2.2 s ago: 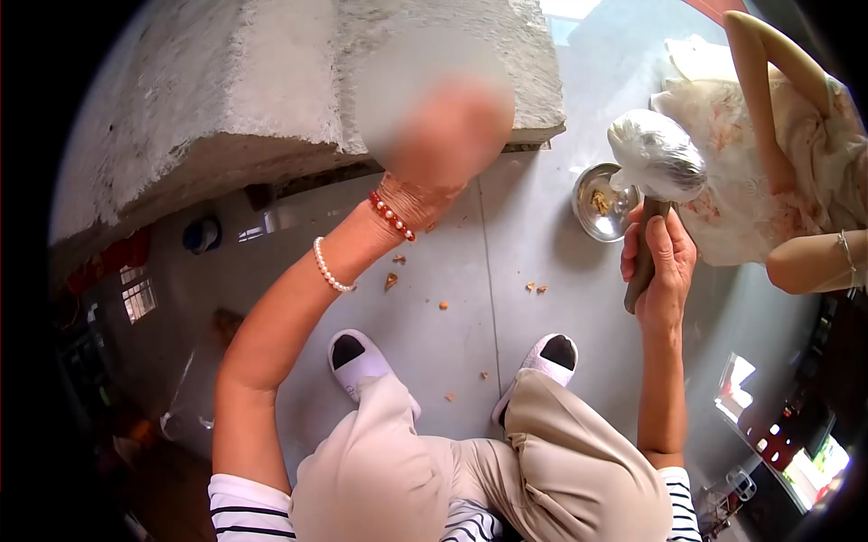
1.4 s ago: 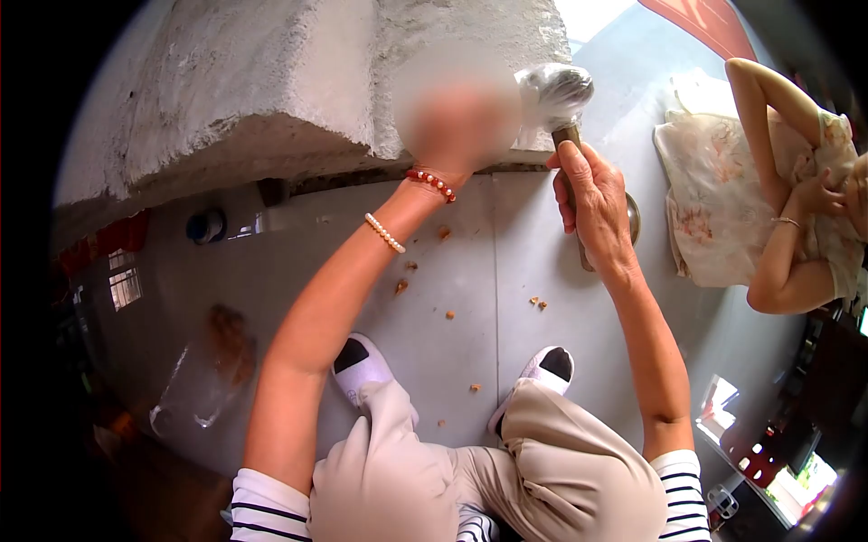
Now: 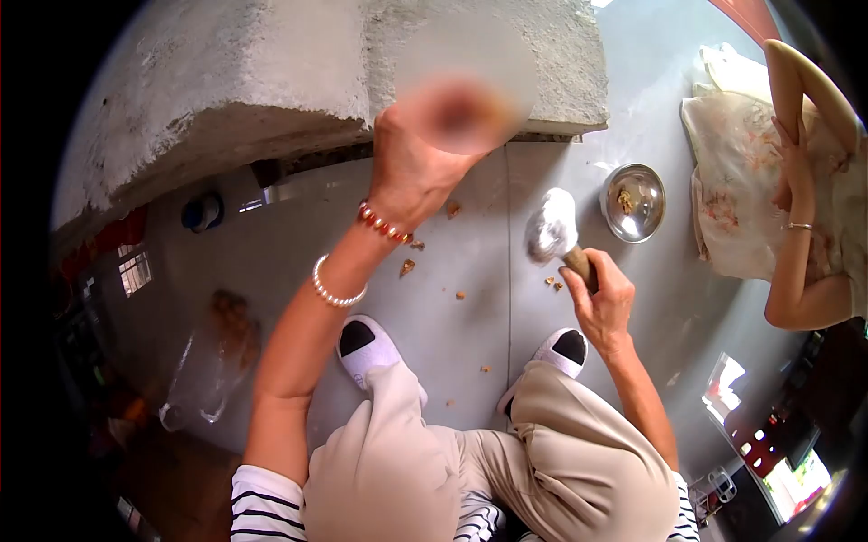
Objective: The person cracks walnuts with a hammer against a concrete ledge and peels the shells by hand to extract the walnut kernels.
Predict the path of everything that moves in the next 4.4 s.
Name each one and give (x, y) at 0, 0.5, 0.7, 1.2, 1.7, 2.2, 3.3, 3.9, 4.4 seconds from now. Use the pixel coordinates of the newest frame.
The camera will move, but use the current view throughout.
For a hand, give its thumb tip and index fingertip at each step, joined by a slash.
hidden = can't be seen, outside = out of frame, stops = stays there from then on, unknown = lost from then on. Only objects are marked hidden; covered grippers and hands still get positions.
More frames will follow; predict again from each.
walnut: (494, 112) (430, 273) (459, 291) (462, 300) (464, 300) (467, 296) (474, 291) (472, 287) (472, 296)
left hand: (489, 135)/(482, 104) (442, 288)/(421, 267) (469, 303)/(446, 282) (460, 311)/(462, 290) (460, 310)/(463, 292) (453, 297)/(460, 281) (470, 297)/(478, 281) (475, 295)/(477, 275) (476, 303)/(479, 284)
right hand: (566, 268)/(583, 257) (560, 269)/(577, 250) (497, 306)/(505, 283) (473, 305)/(469, 294) (474, 304)/(470, 297) (489, 292)/(479, 287) (497, 287)/(488, 287) (497, 285)/(489, 284) (487, 307)/(485, 283)

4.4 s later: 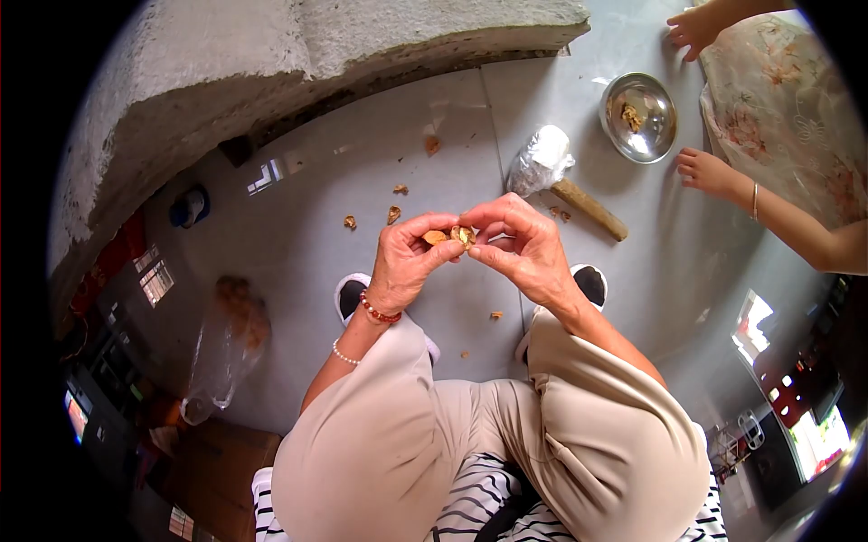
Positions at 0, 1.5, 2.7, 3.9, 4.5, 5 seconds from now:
hammer with plastic-wrapped head and wooden handle: (559, 184) (559, 184) (605, 167) (546, 8) outside outside
walnut: (456, 237) (466, 241) (459, 4) (461, 2) stops
left hand: (461, 245)/(464, 224) (462, 242)/(471, 221) (452, 18)/outside (461, 19)/(457, 2) (458, 7)/outside (464, 7)/outside
right hand: (474, 249)/(466, 221) (469, 259)/(473, 222) (609, 200)/(592, 189) (542, 32)/(560, 60) (546, 14)/(566, 42) (547, 12)/(567, 37)

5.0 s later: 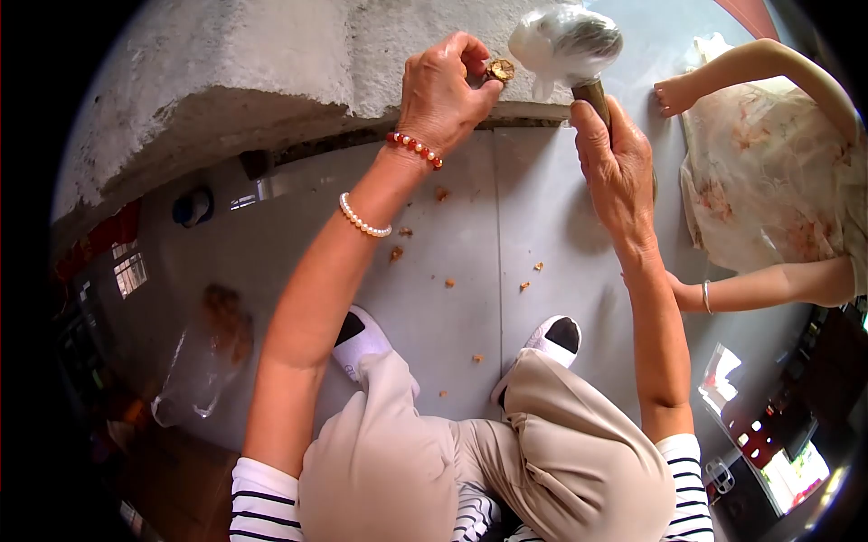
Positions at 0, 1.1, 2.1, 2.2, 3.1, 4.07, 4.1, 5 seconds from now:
hammer with plastic-wrapped head and wooden handle: (583, 79) (617, 122) (533, 260) stops
walnut: (499, 69) (501, 72) (469, 278) (465, 281) (458, 271) (437, 264) stops
left hand: (500, 80)/(483, 61) (503, 84)/(492, 53) (466, 291)/(477, 268) (465, 292)/(471, 267) (453, 280)/(466, 256) (464, 261)/(466, 261) stops
right hand: (573, 105)/(581, 123) (604, 154)/(605, 175) (495, 271)/(494, 265) (485, 274)/(484, 270) (486, 259)/(475, 257) (472, 273)/(473, 263) (471, 273)/(473, 262) (471, 279)/(479, 256)

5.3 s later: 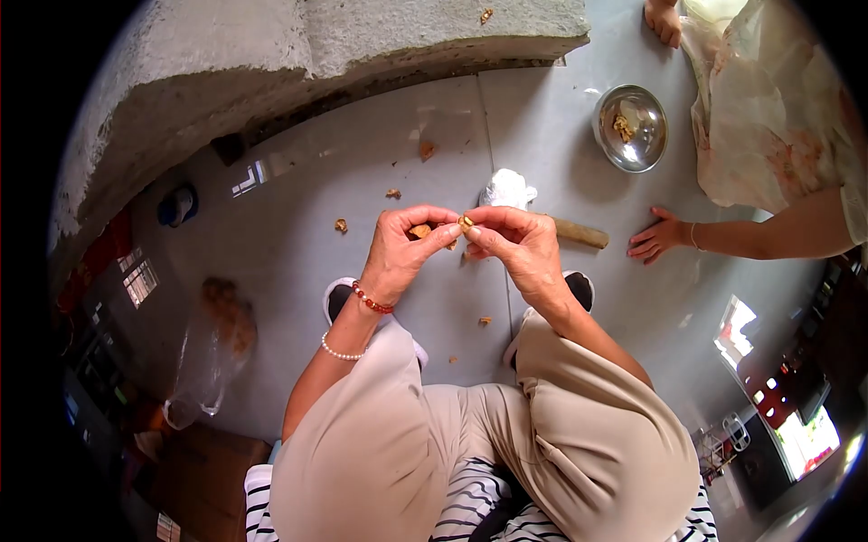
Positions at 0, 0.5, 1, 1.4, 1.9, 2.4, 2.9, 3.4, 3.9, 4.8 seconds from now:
left hand: (456, 227)/(459, 222) (455, 227)/(459, 225) (450, 219)/(447, 210) (458, 220)/(453, 211) (451, 232)/(452, 213) (452, 230)/(453, 211) (457, 235)/(461, 216) (458, 238)/(462, 224) stops
right hand: (473, 225)/(466, 217) (483, 226)/(474, 220) (631, 159)/(640, 141) (458, 241)/(463, 226) (471, 231)/(468, 221) (484, 222)/(473, 217) (477, 228)/(472, 216) (473, 229)/(471, 213) (485, 223)/(481, 222) (476, 236)/(471, 231)

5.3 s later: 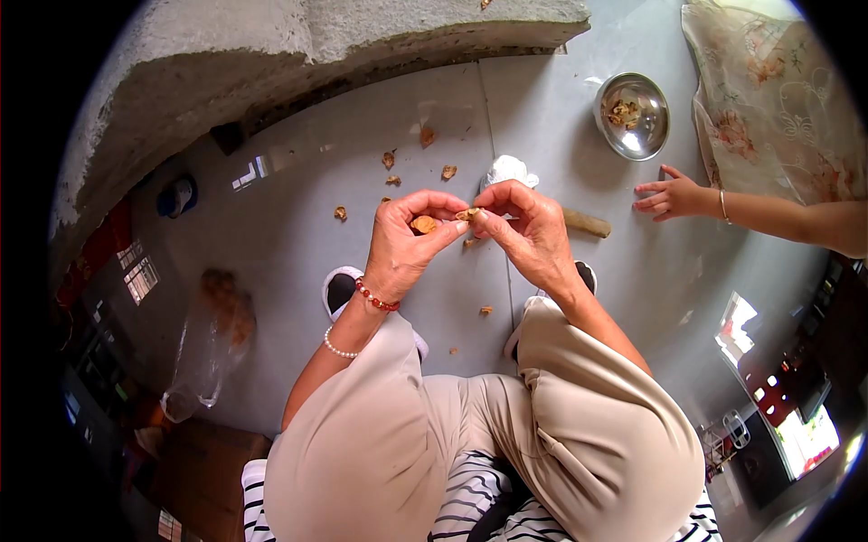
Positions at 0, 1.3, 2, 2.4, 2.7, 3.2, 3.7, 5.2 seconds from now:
hammer with plastic-wrapped head and wooden handle: (536, 199) (536, 199) (525, 206) (533, 207) (607, 155) outside outside outside
walnut: (427, 224) (422, 212) (434, 187) (429, 168) (441, 35) hidden hidden outside
left hand: (463, 223)/(462, 208) (445, 216)/(446, 185) (425, 186)/(437, 166) (409, 170)/(429, 146) (445, 55)/(450, 24) outside outside outside
right hand: (480, 216)/(479, 205) (642, 139)/(646, 130) (547, 228)/(551, 204) (543, 235)/(557, 224) (605, 188)/(589, 193) (588, 18)/(576, 62) (553, 2)/(558, 48) (538, 7)/(561, 49)

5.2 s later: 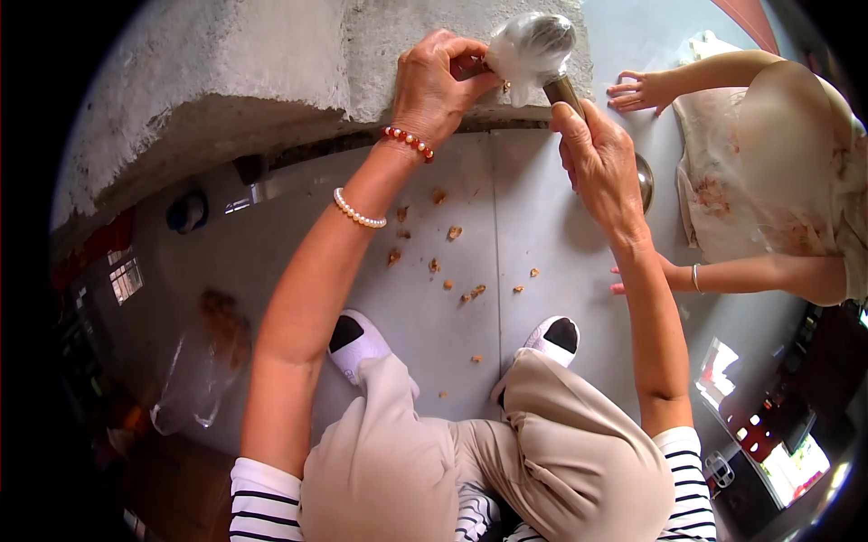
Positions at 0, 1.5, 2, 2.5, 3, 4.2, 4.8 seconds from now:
hammer with plastic-wrapped head and wooden handle: (553, 81) (512, 262) (524, 259) stops
walnut: (486, 64) hidden (453, 277) (447, 279) (446, 268) (440, 271) (442, 276)
left hand: (503, 76)/(489, 54) (498, 78)/(508, 63) (436, 267)/(453, 259) (428, 265)/(445, 260) (451, 278)/(454, 256) stops
right hand: (557, 104)/(568, 139) (531, 256)/(533, 242) (463, 288)/(468, 262) (463, 279)/(460, 267) (468, 263)/(460, 260) (465, 267)/(462, 265) (462, 273)/(461, 268)

